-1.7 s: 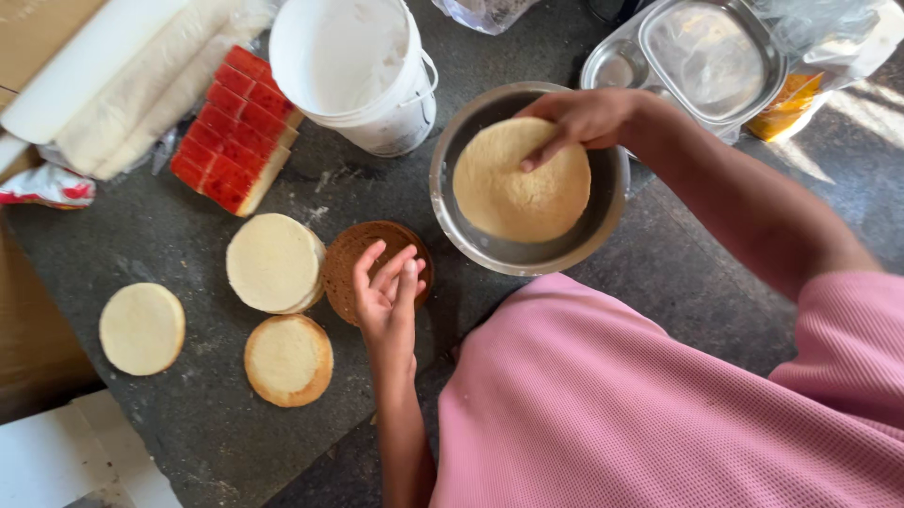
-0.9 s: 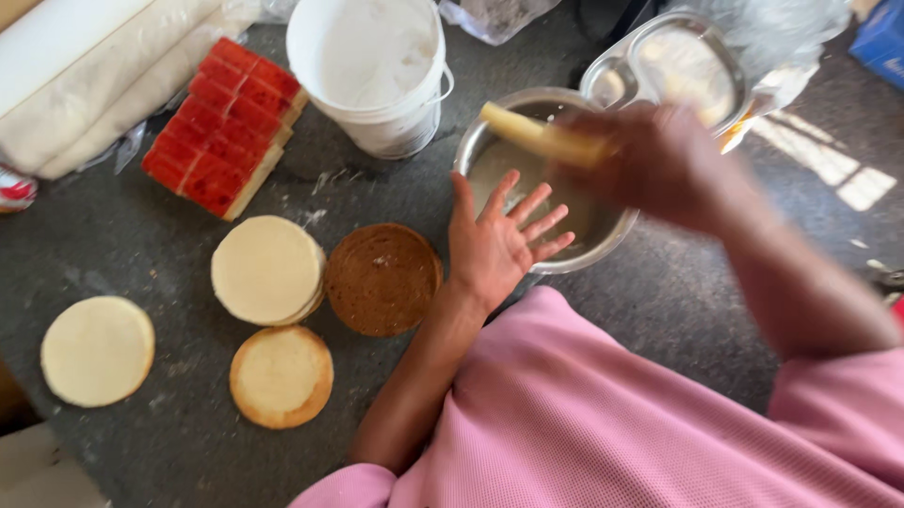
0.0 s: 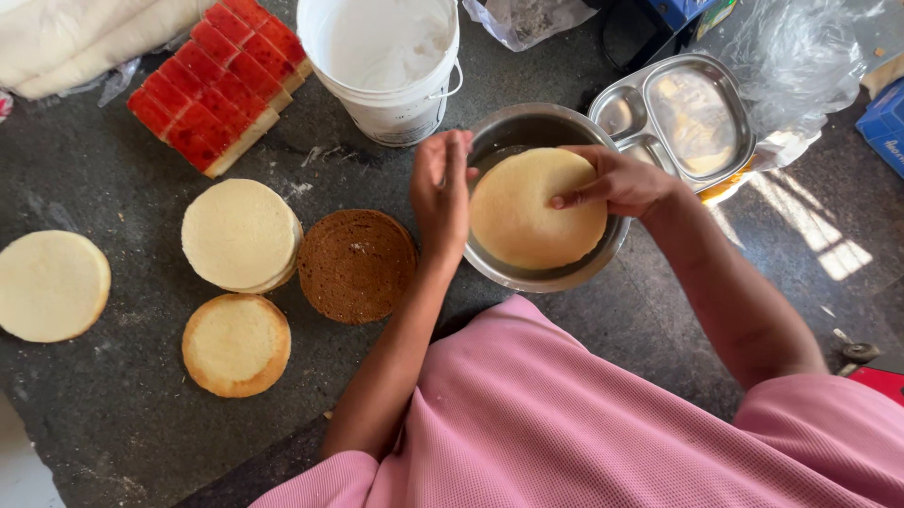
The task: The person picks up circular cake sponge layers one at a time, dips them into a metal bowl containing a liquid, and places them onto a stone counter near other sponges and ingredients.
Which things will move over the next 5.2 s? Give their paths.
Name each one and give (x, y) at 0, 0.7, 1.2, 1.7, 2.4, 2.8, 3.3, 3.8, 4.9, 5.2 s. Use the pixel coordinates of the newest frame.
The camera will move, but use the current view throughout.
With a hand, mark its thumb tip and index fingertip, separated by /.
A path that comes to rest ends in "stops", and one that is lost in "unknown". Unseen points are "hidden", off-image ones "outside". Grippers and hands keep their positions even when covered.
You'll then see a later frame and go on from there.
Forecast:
pale round sponge layer: (538, 209) (542, 183) (500, 198) (514, 200) (464, 227) (486, 224) (483, 195) (467, 162) (552, 199) (533, 189)
left hand: (450, 141)/(459, 141) (442, 205)/(452, 200) (435, 162)/(501, 147) (475, 154)/(536, 148) (382, 208)/(444, 183) (401, 192)/(472, 173) (397, 166)/(470, 144) (381, 136)/(453, 109) (600, 168)/(585, 148) (514, 145)/(559, 140)
right hand: (556, 206)/(530, 174) (540, 175)/(522, 152) (545, 191)/(542, 161) (570, 107)/(548, 148) (524, 169)/(529, 180) (467, 143)/(496, 162) (498, 200)/(540, 225) (512, 193)/(543, 210) (589, 135)/(554, 168) (604, 129)/(568, 139)

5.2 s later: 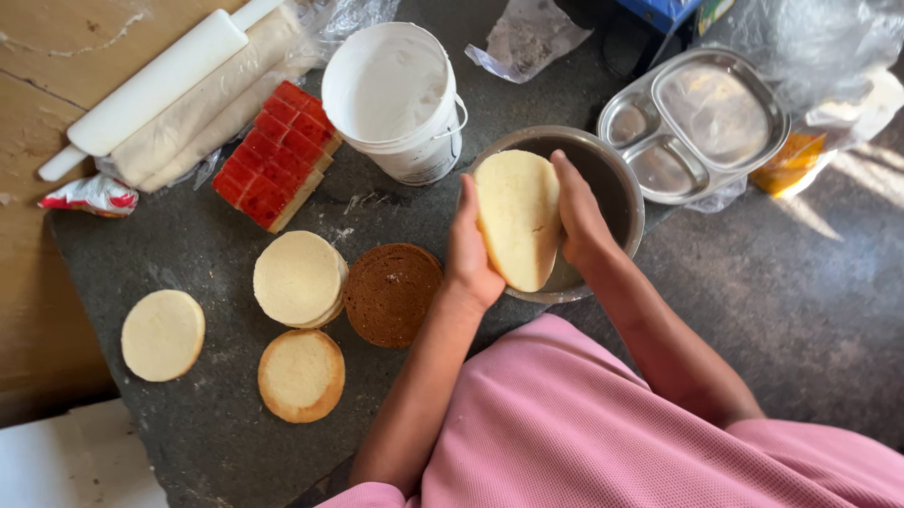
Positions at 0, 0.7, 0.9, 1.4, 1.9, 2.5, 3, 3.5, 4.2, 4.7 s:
pale round sponge layer: (518, 219) (518, 211) (433, 256) (269, 380) (213, 434) (177, 425) stops
golden-edged round sponge layer: (301, 375) (301, 375) (301, 375) (301, 375) (301, 375) (301, 375) (287, 376) (268, 327) (477, 232) (494, 241)
left hand: (464, 182)/(516, 173) (383, 235)/(388, 218) (330, 303)/(359, 291) (227, 385)/(225, 357) (150, 482)/(166, 443) (134, 480)/(131, 477) (258, 381)/(248, 385) (212, 357)/(202, 325) (316, 308)/(311, 283) (302, 321)/(309, 308)
right hand: (563, 157)/(538, 170) (527, 182)/(484, 186) (439, 216)/(401, 230) (183, 391)/(193, 379) (260, 342)/(283, 327) (284, 304)/(298, 299) (319, 299)/(323, 292) (326, 325)/(325, 296) (474, 247)/(476, 220) (487, 236)/(487, 227)

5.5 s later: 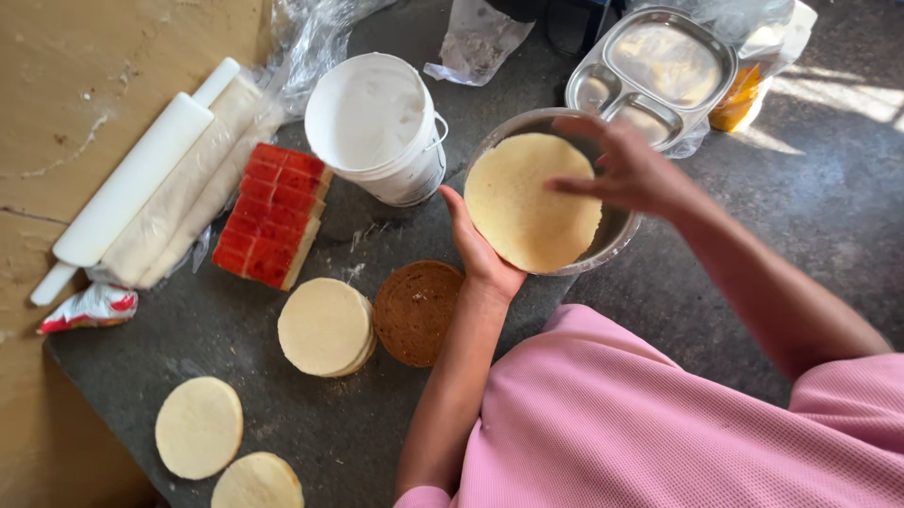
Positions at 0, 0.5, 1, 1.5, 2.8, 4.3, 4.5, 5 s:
golden-edged round sponge layer: (533, 202) (555, 203) (547, 178) (557, 186) (520, 170) (497, 213) (528, 192) (552, 191)
left hand: (437, 190)/(500, 162) (395, 190)/(425, 191) (459, 214)/(472, 214) (455, 162)/(532, 146) (431, 182)/(478, 135) (414, 184)/(486, 165) (473, 155)/(522, 146) (530, 164)/(537, 143)
right hand: (548, 201)/(546, 143) (553, 188)/(539, 175) (548, 174)/(527, 156) (565, 252)/(549, 207) (538, 115)/(513, 129) (515, 141)/(507, 157) (532, 154)/(509, 169) (562, 130)/(532, 145)

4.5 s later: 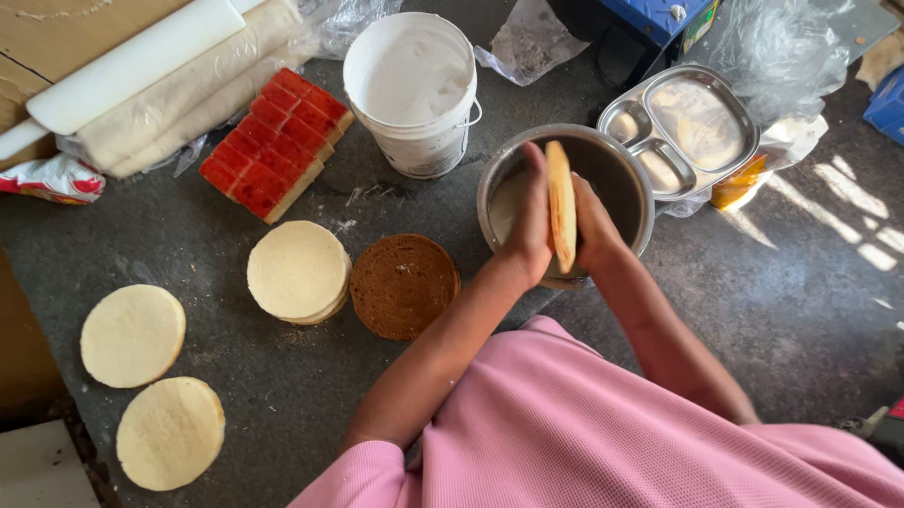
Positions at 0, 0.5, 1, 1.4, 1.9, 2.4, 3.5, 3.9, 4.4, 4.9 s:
golden-edged round sponge layer: (561, 206) (582, 214) (588, 220) (565, 189) (580, 161) (589, 157) (601, 172) (552, 184) (607, 193) (551, 183)
left hand: (520, 156)/(565, 160) (573, 178)/(579, 161) (578, 178)/(592, 166) (519, 155)/(565, 143) (592, 169)/(565, 137) (605, 165)/(586, 132) (640, 206)/(598, 143) (552, 192)/(556, 167) (682, 220)/(627, 134) (529, 199)/(543, 166)
right hand: (570, 171)/(543, 181) (607, 155)/(573, 162) (604, 164)/(582, 178) (595, 132)/(571, 134) (583, 151)/(562, 157) (595, 133)/(576, 140) (637, 111)/(596, 131) (617, 132)/(572, 154) (606, 155)/(587, 166) (613, 88)/(585, 110)

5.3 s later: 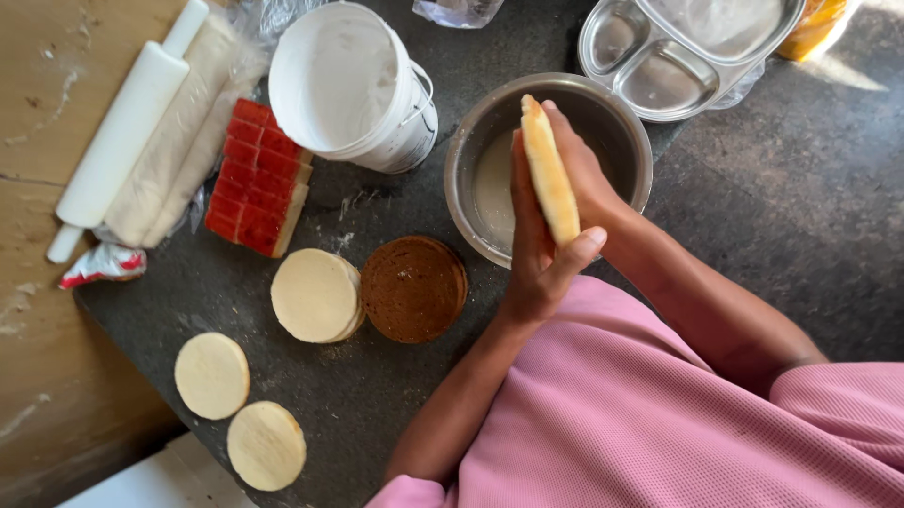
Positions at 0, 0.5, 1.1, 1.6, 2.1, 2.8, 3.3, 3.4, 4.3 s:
golden-edged round sponge layer: (549, 171) (536, 170) (285, 444) outside outside (292, 507) stops
pale round sponge layer with brown underside: (314, 295) (314, 295) (314, 295) (314, 295) (314, 295) (295, 290) (322, 274) (369, 255) (538, 168)
left hand: (587, 240)/(523, 153) (527, 211)/(509, 144) outside/(251, 450) outside outside (289, 306)/(260, 321) (311, 293)/(278, 294) (340, 283)/(306, 275) (421, 260)/(423, 236)
right hand: (548, 101)/(518, 132) (559, 88)/(522, 108) (517, 132)/(512, 128) (370, 220)/(381, 200) (333, 263)/(341, 242) (375, 247)/(382, 227) (424, 234)/(432, 187) (426, 236)/(431, 183) (533, 161)/(535, 132)

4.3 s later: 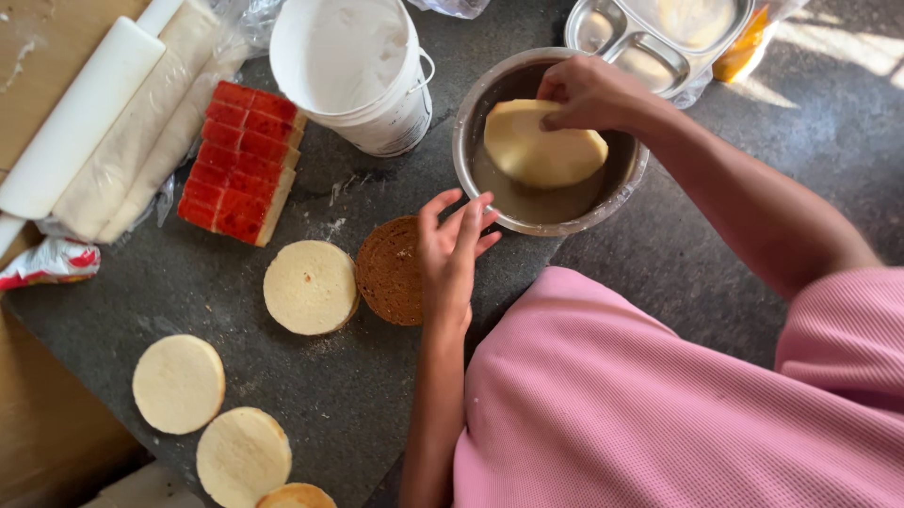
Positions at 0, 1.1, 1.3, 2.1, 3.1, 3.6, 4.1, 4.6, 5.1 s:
pale round sponge layer with brown underside: (545, 143) (534, 173) (533, 163) (526, 152) (447, 181) (496, 178) (495, 182) (524, 152) (524, 132)
left hand: (468, 207)/(458, 192) (350, 190)/(368, 183) (383, 203)/(396, 197) (441, 145)/(510, 101) (368, 192)/(408, 151) (416, 173)/(464, 136) (423, 172)/(474, 138) (499, 120)/(527, 112) (492, 133)/(505, 107)
right hand: (549, 130)/(548, 105) (527, 158)/(517, 136) (529, 147)/(517, 130) (526, 179)/(521, 157) (517, 153)/(545, 163) (478, 121)/(516, 147) (498, 108)/(495, 104) (530, 81)/(516, 116) (567, 40)/(541, 80)

